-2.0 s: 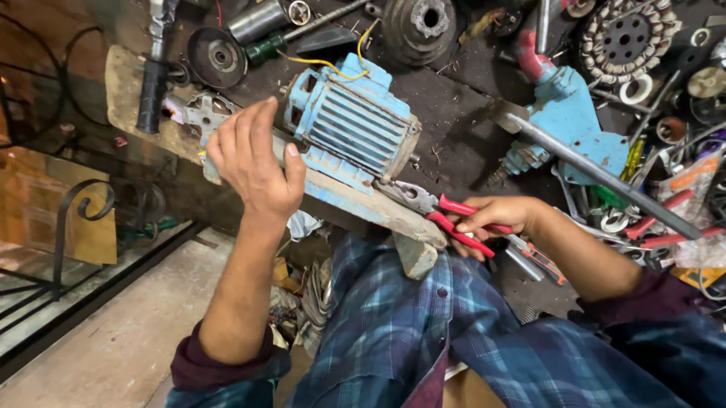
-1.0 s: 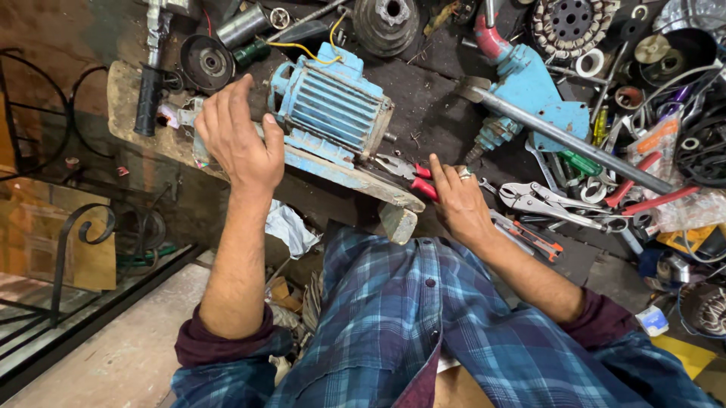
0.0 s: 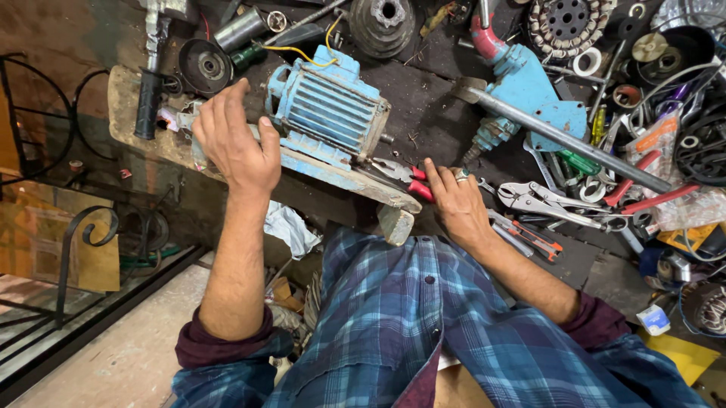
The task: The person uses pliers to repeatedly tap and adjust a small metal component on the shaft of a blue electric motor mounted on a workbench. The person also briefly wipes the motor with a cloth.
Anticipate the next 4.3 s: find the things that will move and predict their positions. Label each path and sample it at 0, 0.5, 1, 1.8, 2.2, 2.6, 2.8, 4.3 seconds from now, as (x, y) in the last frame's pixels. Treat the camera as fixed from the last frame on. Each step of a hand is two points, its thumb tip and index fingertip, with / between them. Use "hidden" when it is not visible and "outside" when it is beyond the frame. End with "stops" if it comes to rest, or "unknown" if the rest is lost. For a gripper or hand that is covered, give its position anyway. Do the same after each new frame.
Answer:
red-handled combination pliers: (416, 179) (414, 180) (422, 184) (476, 212) (442, 184) (422, 176) stops
left hand: (270, 118)/(243, 80) (268, 116)/(242, 78) (271, 118)/(243, 78) (267, 116)/(245, 81) (266, 115)/(252, 87) (268, 114)/(255, 88) (267, 113)/(255, 87) (254, 123)/(241, 101)
right hand: (438, 198)/(429, 158) (423, 200)/(422, 182) (432, 200)/(429, 210) (465, 229)/(470, 221) (463, 210)/(461, 184) (453, 203)/(459, 163) (451, 204)/(455, 162) (445, 204)/(450, 167)

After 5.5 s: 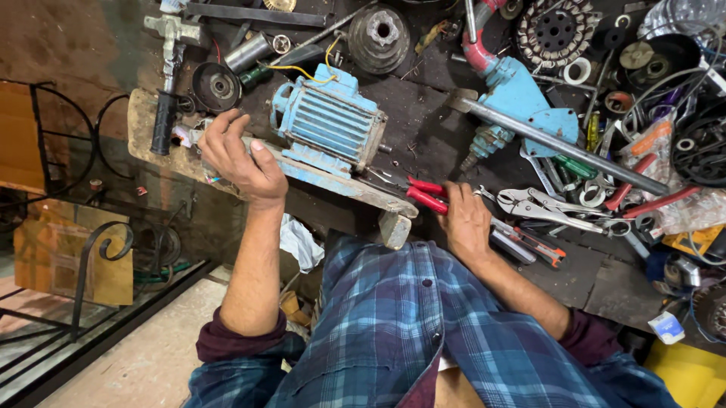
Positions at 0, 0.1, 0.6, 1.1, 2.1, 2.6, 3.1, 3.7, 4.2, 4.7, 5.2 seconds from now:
red-handled combination pliers: (414, 189) (414, 189) (416, 192) (418, 194) (453, 189) (434, 184) (420, 183) (409, 194) (411, 200) (433, 199) (483, 226)
left hand: (257, 138)/(246, 116) (257, 138)/(246, 116) (259, 136)/(248, 115) (263, 135)/(244, 112) (305, 258)/(284, 250) (303, 258)/(288, 252) (305, 251)/(292, 245) (312, 242)/(302, 234) (308, 248)/(300, 240) (348, 240)/(347, 232) (368, 269)/(358, 262)
right hand: (442, 215)/(446, 184) (439, 216)/(444, 189) (433, 213)/(439, 209) (434, 208)/(436, 223) (458, 211)/(468, 197) (454, 211)/(464, 173) (440, 211)/(453, 172) (424, 220)/(437, 197) (425, 205)/(436, 226) (434, 224)/(437, 218) (466, 265)/(459, 264)

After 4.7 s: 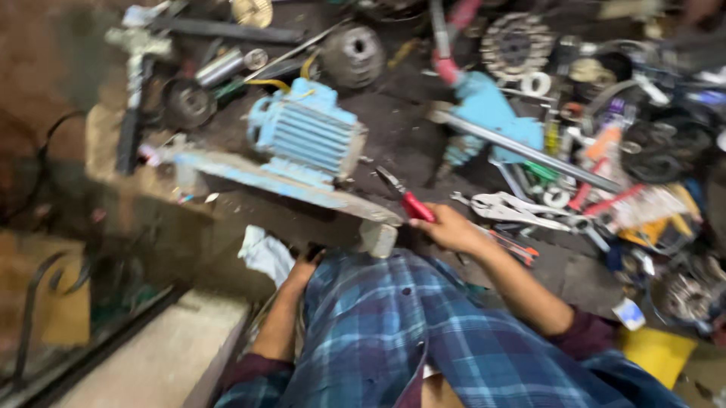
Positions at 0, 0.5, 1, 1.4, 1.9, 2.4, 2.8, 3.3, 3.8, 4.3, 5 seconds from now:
red-handled combination pliers: (410, 201) (476, 237) (473, 245) (438, 210) (411, 193) (398, 193) (404, 190) (398, 190) (416, 197) (405, 186) (397, 192)
left hand: (328, 247)/(326, 238) (351, 274)/(339, 267) outside (397, 297)/(394, 290) (340, 256)/(331, 249) (344, 249)/(331, 242) (334, 248)/(325, 234) (332, 244)/(322, 228) (338, 236)/(327, 224) stops
right hand: (413, 225)/(415, 219) (446, 262)/(439, 261) (471, 257)/(472, 236) (464, 219)/(468, 181) (435, 217)/(443, 175) (419, 215)/(426, 188) (419, 204)/(432, 215) (416, 214)/(418, 217) (423, 213)/(427, 205) (420, 203)/(424, 172) (417, 212)/(416, 184)

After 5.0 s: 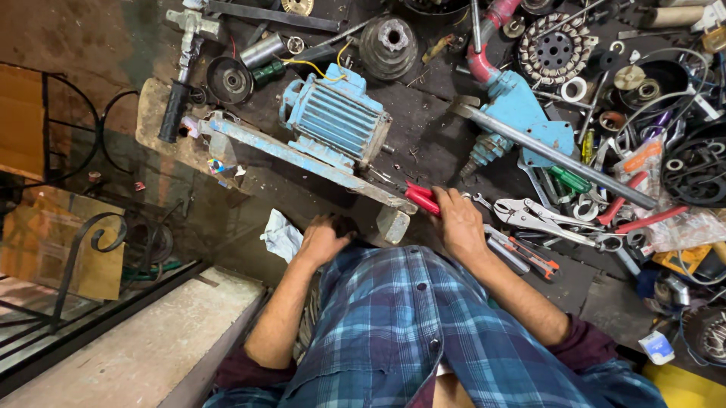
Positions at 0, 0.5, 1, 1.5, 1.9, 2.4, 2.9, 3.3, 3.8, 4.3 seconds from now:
red-handled combination pliers: (413, 192) (434, 179) (437, 176) (437, 176) (437, 176) (431, 181) (433, 186) (440, 201) (446, 197) (425, 188)
right hand: (432, 218)/(435, 190) (443, 179)/(461, 175) (390, 146)/(392, 153) (390, 140)/(391, 161) (392, 141)/(392, 166) (435, 209)/(440, 185) (448, 205)/(454, 180) (452, 211)/(458, 205) (451, 216)/(462, 215) (445, 216)/(452, 188)

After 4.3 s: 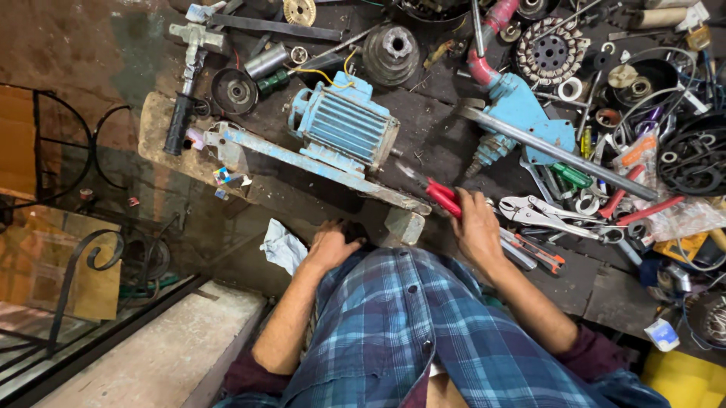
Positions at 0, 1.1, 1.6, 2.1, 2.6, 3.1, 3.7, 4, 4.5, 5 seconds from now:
red-handled combination pliers: (434, 189) (423, 190) (426, 185) (426, 189) (423, 181) (427, 185) (426, 193) (427, 198) (429, 188) (423, 177)
right hand: (451, 216)/(457, 188) (448, 218)/(444, 185) (449, 214)/(451, 180) (447, 219)/(452, 188) (444, 201)/(451, 219) (444, 213)/(437, 186) (448, 217)/(441, 181) (445, 223)/(440, 187) (441, 209)/(441, 178) (435, 203)/(435, 184)

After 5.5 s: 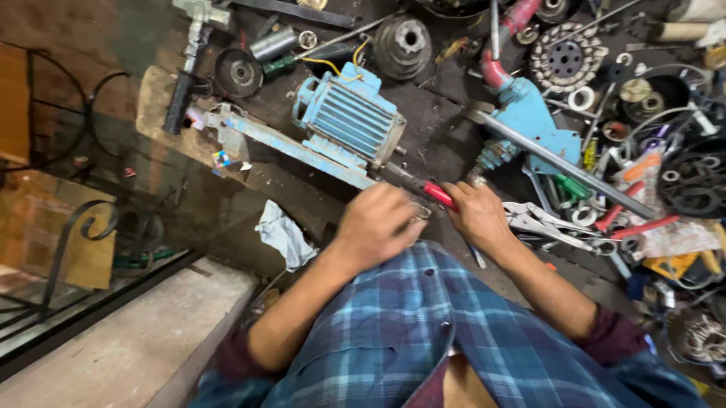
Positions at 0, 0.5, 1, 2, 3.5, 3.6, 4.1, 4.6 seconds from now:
red-handled combination pliers: (429, 188) (425, 185) (420, 188) (422, 201) (416, 196) (416, 195) (436, 193) (432, 198)
left hand: (421, 224)/(410, 215) (288, 126)/(266, 125) (191, 76)/(201, 79) (269, 105)/(246, 107) (261, 104)/(246, 100) stops
right hand: (446, 205)/(442, 184) (446, 214)/(453, 174) (441, 218)/(449, 178) (430, 217)/(444, 223) (438, 210)/(434, 176) (436, 212)/(435, 179) (432, 219)/(432, 207) (451, 222)/(458, 190)

